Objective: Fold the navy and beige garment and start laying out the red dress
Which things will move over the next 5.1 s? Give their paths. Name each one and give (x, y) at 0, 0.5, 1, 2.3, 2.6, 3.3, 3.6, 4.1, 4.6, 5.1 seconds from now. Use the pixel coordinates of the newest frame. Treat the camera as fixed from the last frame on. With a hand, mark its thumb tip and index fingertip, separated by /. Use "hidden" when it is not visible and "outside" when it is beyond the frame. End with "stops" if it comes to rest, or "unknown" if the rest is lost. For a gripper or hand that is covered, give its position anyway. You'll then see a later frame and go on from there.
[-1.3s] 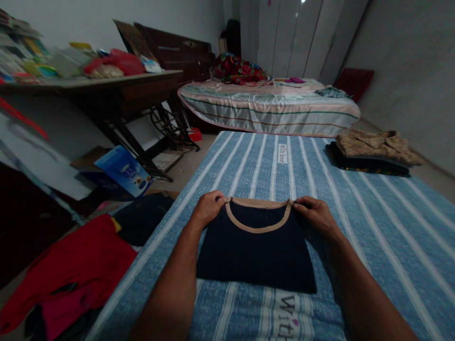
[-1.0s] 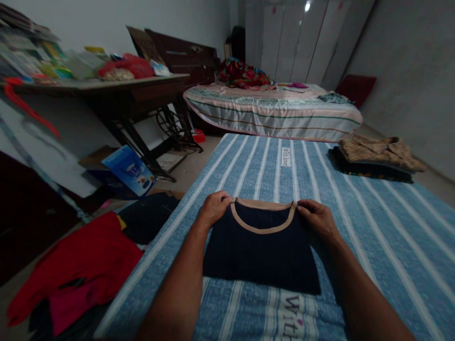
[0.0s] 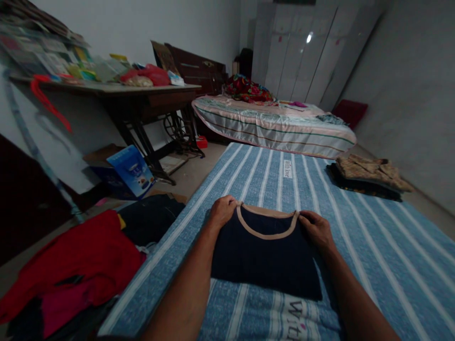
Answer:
left hand: (237, 201)/(237, 207) (237, 201)/(236, 207) (237, 202)/(237, 207) (237, 206)/(237, 209) (235, 209)/(238, 210) (234, 212)/(237, 211) (237, 209)/(237, 209) (235, 202)/(233, 200) stops
right hand: (299, 216)/(297, 214) (298, 219)/(299, 219) (298, 222)/(300, 222) (300, 223)/(299, 223) (300, 223)/(299, 222) (300, 223)/(299, 223) (300, 222)/(298, 222) (300, 219)/(298, 213) (302, 216)/(302, 212) (296, 218)/(293, 218)

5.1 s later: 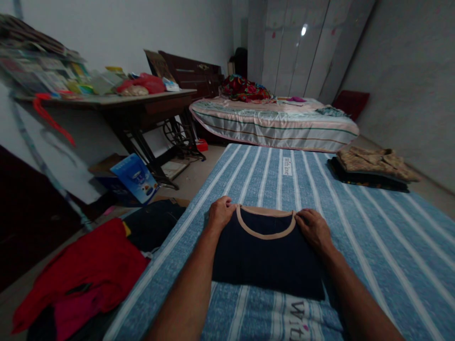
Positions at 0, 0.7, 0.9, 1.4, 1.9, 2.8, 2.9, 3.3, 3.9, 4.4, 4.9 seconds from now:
navy shirt with beige collar: (265, 252) (267, 256) (268, 257) (267, 258) (268, 264) (269, 256) (273, 256) (270, 253) (276, 244) (358, 170) (394, 132)
left hand: (236, 204)/(233, 202) (231, 217)/(231, 214) (230, 220)/(228, 215) (228, 227)/(224, 231) (231, 234)/(224, 240) (229, 234)/(224, 234) (229, 233)/(225, 231) (231, 234)/(227, 231) (237, 227)/(231, 223) (295, 175)/(287, 176) (358, 131)/(354, 131)
right hand: (296, 216)/(293, 216) (310, 241)/(307, 237) (309, 241)/(307, 235) (309, 240)/(309, 235) (299, 253)/(299, 241) (300, 259)/(300, 242) (310, 251)/(307, 240) (304, 243)/(305, 244) (297, 241)/(297, 244) (364, 185)/(357, 183) (421, 132)/(421, 132)

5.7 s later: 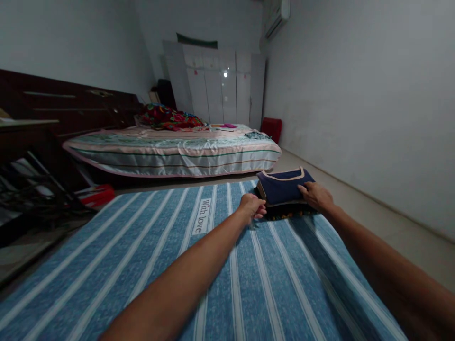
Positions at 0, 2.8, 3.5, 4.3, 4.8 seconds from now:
navy shirt with beige collar: (286, 186) (297, 241) stops

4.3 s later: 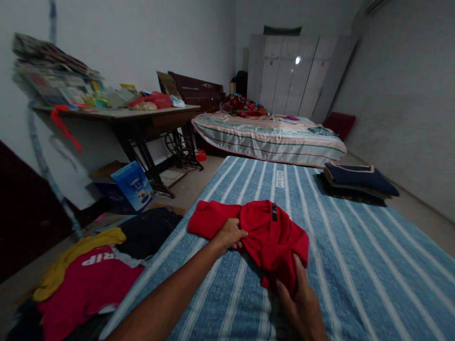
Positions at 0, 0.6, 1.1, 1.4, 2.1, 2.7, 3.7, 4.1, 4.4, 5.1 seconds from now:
red short-sleeved dress: (264, 234) (276, 232) (268, 200) (255, 198) (253, 199) (256, 202) (266, 219) (266, 225) (266, 227) (265, 222)
left hand: (248, 233)/(245, 232) (201, 182)/(201, 174) (235, 144)/(233, 133) (233, 180)/(234, 176) (212, 208)/(209, 212) (213, 212)/(210, 215) (207, 233)/(203, 233) (201, 241)/(196, 238) (201, 244)/(197, 238) (268, 255)/(269, 235)
right hand: (281, 281)/(292, 257) (372, 265)/(369, 248) unknown

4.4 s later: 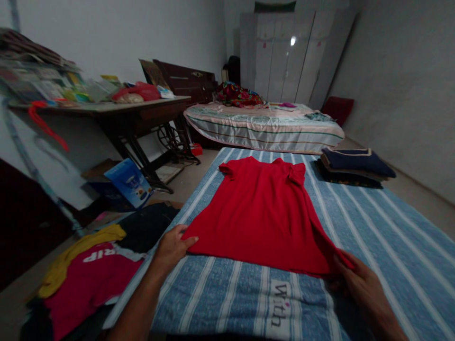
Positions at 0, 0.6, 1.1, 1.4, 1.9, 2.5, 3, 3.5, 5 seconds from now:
left hand: (197, 235)/(193, 230) (264, 241)/(265, 223) (268, 245)/(265, 224) (267, 245)/(266, 224) (265, 246)/(266, 224) (267, 245)/(266, 224) (268, 248)/(267, 226) (270, 248)/(266, 228) (265, 244)/(265, 229)
right hand: (333, 254)/(331, 249) (348, 253)/(343, 256) (339, 255)/(338, 266) (335, 240)/(333, 249) (342, 251)/(339, 259) (342, 247)/(343, 249) (308, 247)/(314, 234) (319, 258)/(308, 249) (315, 250)/(313, 240)

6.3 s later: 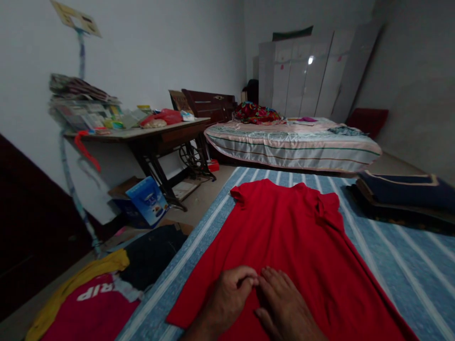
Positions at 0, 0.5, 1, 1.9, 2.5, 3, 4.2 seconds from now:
red short-sleeved dress: (284, 254) (284, 250) (282, 253) (285, 261) (289, 264) (290, 267) (280, 257)
left hand: (250, 278)/(258, 280) (236, 214)/(232, 210) (225, 205)/(225, 206) (217, 227)/(215, 234) (213, 255)/(206, 260) (206, 282)/(198, 282) (255, 282)/(265, 267)
right hand: (260, 308)/(256, 282) (256, 305)/(256, 285) (258, 302)/(257, 284) (264, 305)/(257, 285) (266, 307)/(259, 286) (264, 318)/(257, 291) (256, 317)/(252, 292)

